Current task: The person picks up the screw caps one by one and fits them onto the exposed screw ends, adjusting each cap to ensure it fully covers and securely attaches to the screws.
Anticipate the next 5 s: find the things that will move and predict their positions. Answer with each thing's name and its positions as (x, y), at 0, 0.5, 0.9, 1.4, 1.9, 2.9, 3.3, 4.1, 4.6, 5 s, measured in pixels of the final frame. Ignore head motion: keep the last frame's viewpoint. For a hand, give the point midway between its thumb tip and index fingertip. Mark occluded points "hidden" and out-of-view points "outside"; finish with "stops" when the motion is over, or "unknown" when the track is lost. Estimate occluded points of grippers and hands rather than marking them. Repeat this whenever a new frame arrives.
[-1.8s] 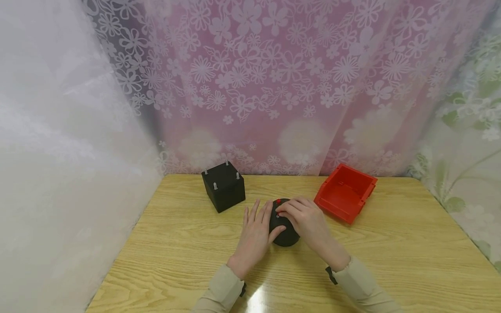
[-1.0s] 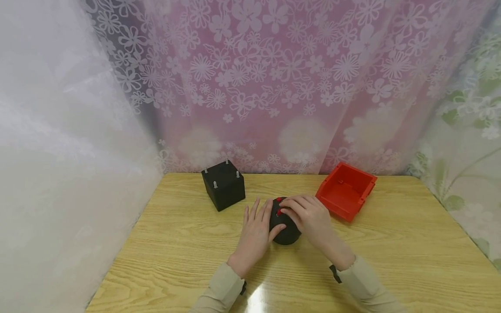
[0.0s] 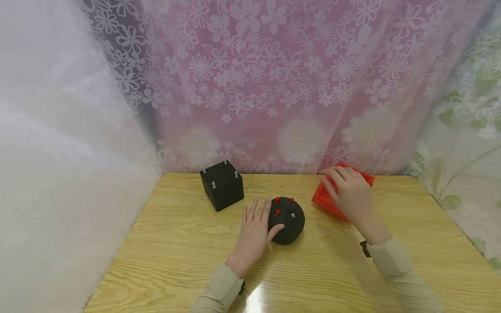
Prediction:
red screw cap: hidden hidden hidden hidden hidden hidden hidden hidden (324, 188) (315, 196)
right hand: (325, 175) (344, 164) (347, 168) (345, 179) (344, 182) (344, 182) (341, 177) (336, 181) (331, 188) (319, 197)

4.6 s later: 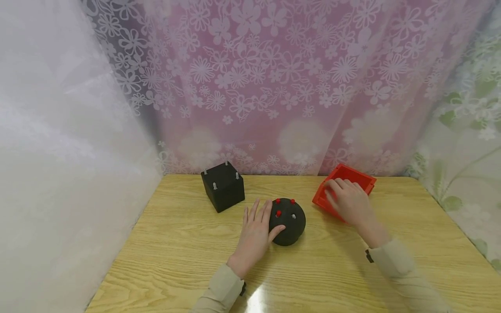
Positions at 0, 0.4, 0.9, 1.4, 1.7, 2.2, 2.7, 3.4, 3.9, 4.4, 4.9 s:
red screw cap: (325, 190) (315, 197) (304, 204) (296, 210) (295, 212) (295, 214) (294, 213) (294, 213) (294, 214) (294, 213) (293, 207)
right hand: (331, 189) (319, 198) (308, 207) (301, 212) (301, 213) (300, 216) (300, 215) (305, 215) (299, 218) (300, 218) (298, 212)

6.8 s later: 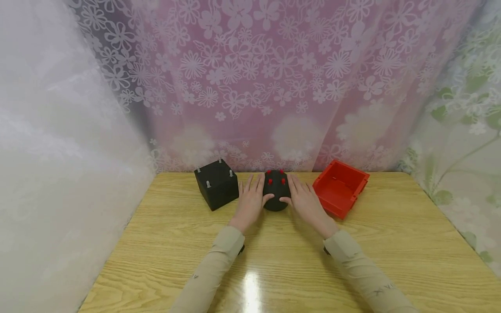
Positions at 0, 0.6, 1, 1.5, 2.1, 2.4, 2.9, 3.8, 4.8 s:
right hand: (289, 187) (289, 185) (289, 186) (290, 184) (285, 178) (261, 174) (241, 173) (234, 175) (236, 184)

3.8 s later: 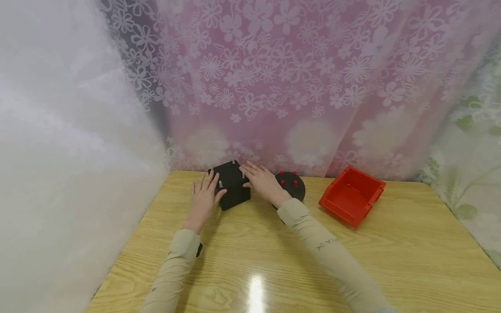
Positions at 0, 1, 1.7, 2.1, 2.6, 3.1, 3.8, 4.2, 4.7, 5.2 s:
black cube with screws: (231, 185) (232, 192) (234, 196) (235, 199) (235, 199) (237, 202) (242, 207) (246, 210) (250, 213) (258, 216)
right hand: (247, 176) (249, 185) (250, 190) (252, 194) (250, 194) (252, 198) (257, 204) (261, 207) (266, 211) (274, 215)

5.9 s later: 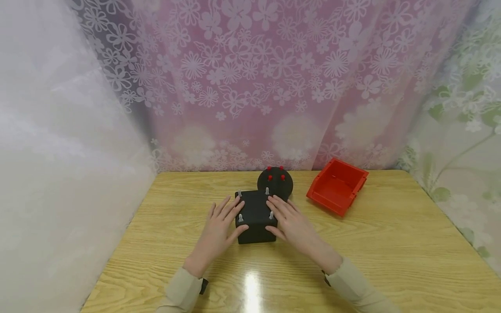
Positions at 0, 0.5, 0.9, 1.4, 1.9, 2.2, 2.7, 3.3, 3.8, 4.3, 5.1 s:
black cube with screws: (256, 216) (263, 217) (270, 216) (277, 215) stops
right hand: (272, 215) (280, 217) (287, 216) (293, 214) (295, 216) (295, 215) (295, 215) (295, 216) (296, 216) (319, 189) (339, 176)

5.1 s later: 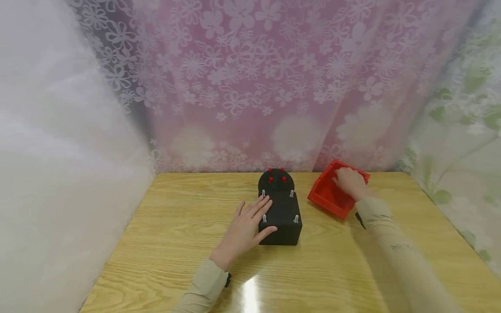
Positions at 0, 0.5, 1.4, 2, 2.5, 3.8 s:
red screw cap: hidden hidden hidden (334, 178) (330, 181) (288, 179)
right hand: (340, 178) (339, 180) (341, 182) (338, 179) (336, 180) (294, 179)

